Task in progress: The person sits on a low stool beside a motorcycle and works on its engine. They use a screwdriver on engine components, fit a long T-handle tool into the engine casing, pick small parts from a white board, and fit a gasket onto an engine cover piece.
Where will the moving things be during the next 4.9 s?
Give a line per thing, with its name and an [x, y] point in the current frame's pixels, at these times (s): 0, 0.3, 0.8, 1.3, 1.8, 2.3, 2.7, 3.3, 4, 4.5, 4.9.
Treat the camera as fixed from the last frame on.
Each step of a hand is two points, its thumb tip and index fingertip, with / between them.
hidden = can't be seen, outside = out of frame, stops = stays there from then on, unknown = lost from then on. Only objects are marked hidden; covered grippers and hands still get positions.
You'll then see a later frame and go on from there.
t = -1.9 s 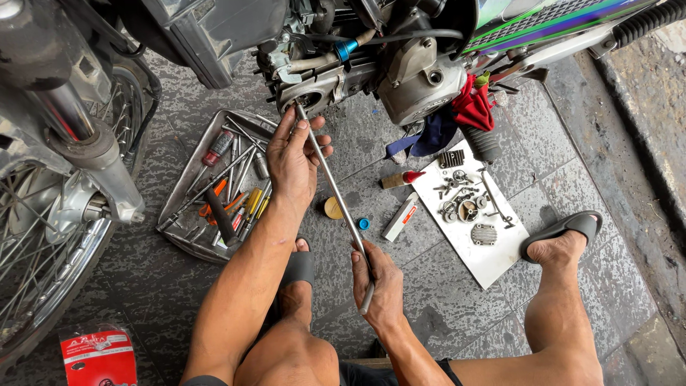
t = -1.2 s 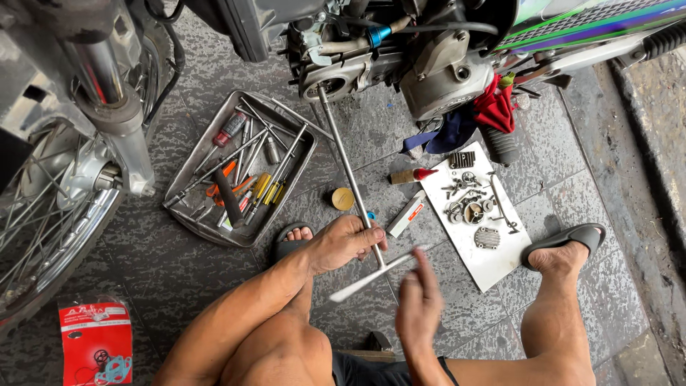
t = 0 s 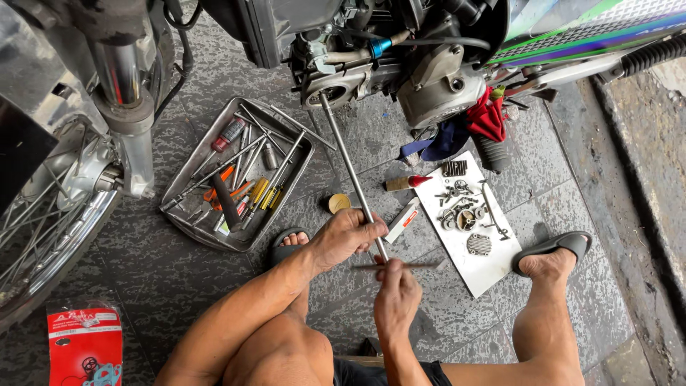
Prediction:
left hand: [383, 230]/[385, 238] [387, 243]/[386, 255] [386, 230]/[387, 244] [378, 215]/[378, 233] [379, 207]/[379, 226] [381, 199]/[380, 218] [374, 190]/[375, 210] [378, 201]/[380, 219] [384, 214]/[383, 232] [381, 209]/[380, 226] [381, 205]/[379, 224]
right hand: [391, 260]/[380, 263] [414, 282]/[391, 257] [381, 284]/[374, 263] [382, 296]/[384, 257] [390, 282]/[395, 252] [373, 297]/[367, 267] [373, 287]/[366, 285] [400, 264]/[369, 276] [395, 265]/[377, 271] [395, 258]/[380, 266] [408, 256]/[381, 267]

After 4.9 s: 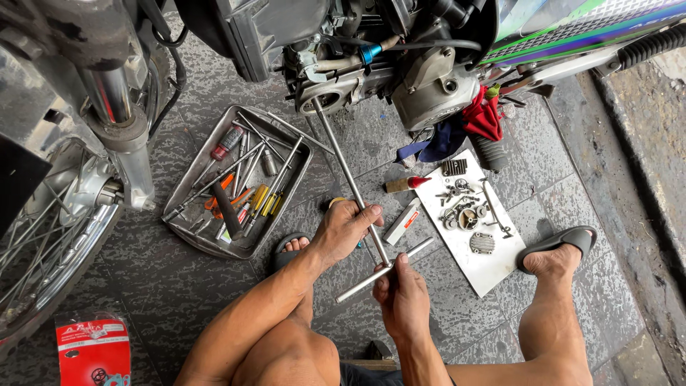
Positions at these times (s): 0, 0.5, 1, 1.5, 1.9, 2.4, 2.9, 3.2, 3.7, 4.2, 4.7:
long steel T-handle wrench: [352, 184] [350, 183] [350, 184] [354, 185] [355, 183] [354, 184] [357, 182] [359, 180] [354, 185] [377, 253] [370, 260]
left hand: [379, 208]/[378, 227] [371, 201]/[375, 221] [365, 194]/[370, 218] [369, 197]/[372, 222] [368, 192]/[372, 218] [385, 227]/[384, 247] [383, 213]/[383, 232] [385, 211]/[385, 230] [366, 190]/[375, 208] [321, 141]/[312, 103] [342, 137]/[329, 97]
right hand: [409, 258]/[381, 270] [397, 255]/[380, 272] [371, 266]/[389, 262] [374, 269]/[388, 260] [373, 272]/[387, 260] [403, 261]/[379, 274] [397, 252]/[382, 254] [377, 271]/[404, 257] [372, 243]/[380, 225] [394, 304]/[400, 294] [390, 312]/[395, 301]

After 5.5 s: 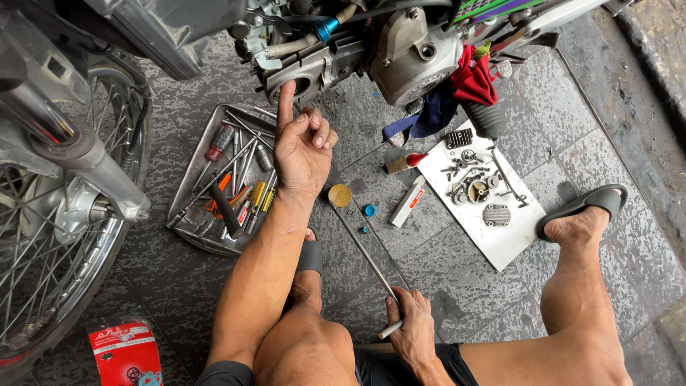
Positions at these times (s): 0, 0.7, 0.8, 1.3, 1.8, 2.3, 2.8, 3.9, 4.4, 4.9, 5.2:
long steel T-handle wrench: [367, 255] [366, 260] [365, 261] [359, 264] [335, 265] [263, 203] [260, 215] stops
left hand: [305, 120]/[293, 78] [307, 115]/[302, 75] [306, 118]/[299, 78] [301, 123]/[292, 86] [352, 265]/[334, 260] [261, 194]/[260, 205] [282, 231]/[273, 224] [275, 282]/[280, 277] [318, 286]/[317, 288] [270, 283]/[269, 283] [275, 280]/[273, 279]
right hand: [389, 299]/[393, 289] [387, 301]/[392, 292] [386, 301]/[390, 292] [382, 301]/[386, 292] [392, 277]/[387, 275] [369, 274]/[364, 277] [315, 266]/[305, 285] outside [470, 203]/[473, 202] [448, 206]/[453, 200] [447, 205]/[452, 203]

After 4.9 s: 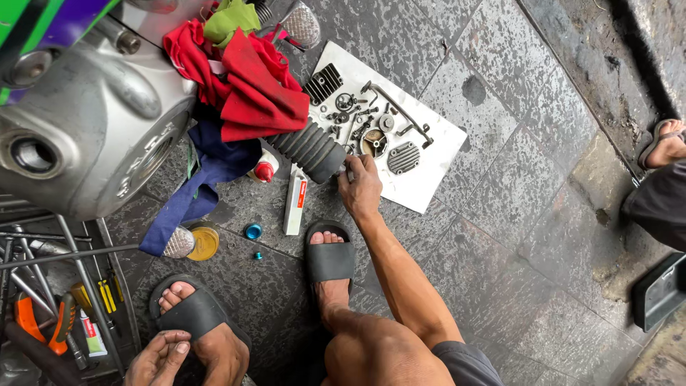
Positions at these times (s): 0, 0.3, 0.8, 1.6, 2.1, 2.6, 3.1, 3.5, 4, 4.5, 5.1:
small metal screw: hidden hidden hidden hidden [296, 201] [209, 272] hidden hidden hidden hidden hidden
left hand: [185, 343]/[186, 338] [189, 336]/[188, 331] [193, 341]/[188, 334] [192, 336]/[185, 332] [198, 294]/[199, 288] [201, 264]/[206, 258] outside outside [47, 202]/[76, 201] outside outside
right hand: [343, 169]/[346, 158] [341, 166]/[347, 161] [342, 170]/[348, 149] [340, 136]/[344, 134] [299, 200]/[301, 197] [218, 284]/[211, 273] [263, 294]/[261, 272] [270, 291]/[267, 268] [272, 286]/[269, 262] [294, 278]/[293, 265] [266, 313]/[267, 293]

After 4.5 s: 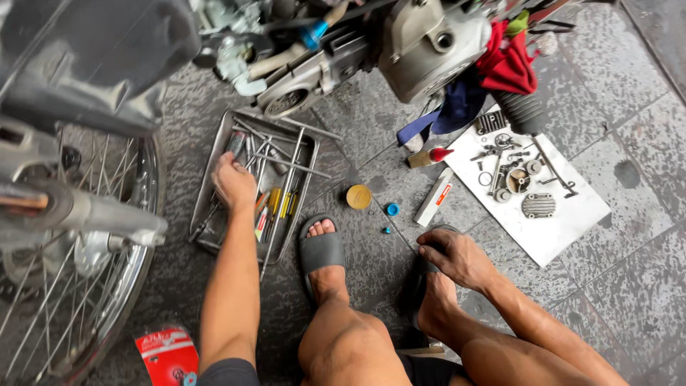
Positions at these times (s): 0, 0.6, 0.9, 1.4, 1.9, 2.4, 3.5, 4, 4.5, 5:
screwdriver with red and black handle: [233, 151] [213, 162] [224, 192] [240, 165] [241, 165] [233, 167] [231, 167] [228, 166] [224, 159] [229, 166]
left hand: [239, 159]/[232, 150] [229, 157]/[205, 155] [192, 200]/[209, 193] [215, 174]/[222, 159] [194, 169]/[221, 162] [232, 182]/[212, 158] [220, 177]/[204, 156] [220, 184]/[199, 162] [207, 167]/[198, 147] [189, 171]/[205, 160]
right hand: [426, 250]/[425, 243] [407, 255]/[408, 246] [281, 206]/[285, 196] [279, 132]/[269, 148] [281, 126]/[271, 142] [223, 154]/[223, 156] [219, 162]/[222, 162] [222, 158]/[224, 150] [227, 159]/[226, 143] [234, 161]/[231, 138]

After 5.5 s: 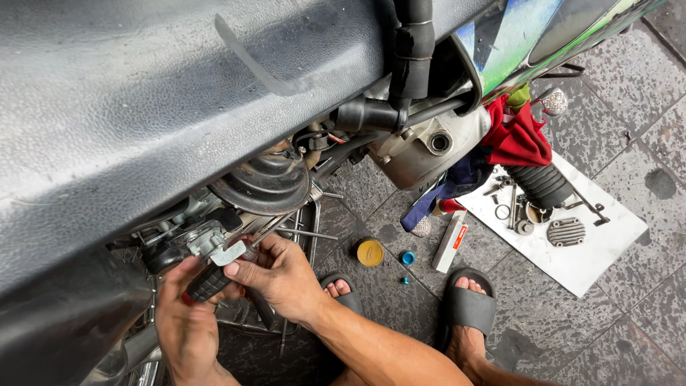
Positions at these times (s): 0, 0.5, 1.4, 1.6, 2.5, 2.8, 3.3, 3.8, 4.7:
screwdriver with red and black handle: [226, 269] [225, 270] [221, 273] [237, 264] [238, 268] [239, 260] [243, 257] [260, 268] [296, 232]
left hand: [204, 291]/[201, 264] [199, 296]/[189, 270] [216, 307]/[207, 267] [196, 281]/[223, 259] [239, 286]/[222, 259] [232, 277]/[225, 255] [243, 275]/[241, 253] [258, 289]/[237, 267] [274, 264]/[278, 248]
right hand: [231, 268]/[230, 249] [225, 279]/[225, 250] [228, 271]/[220, 259] [235, 270]/[231, 256] [243, 270]/[239, 249] [241, 271]/[237, 245] [247, 263]/[251, 251] [251, 271]/[253, 269] [295, 227]/[293, 237]

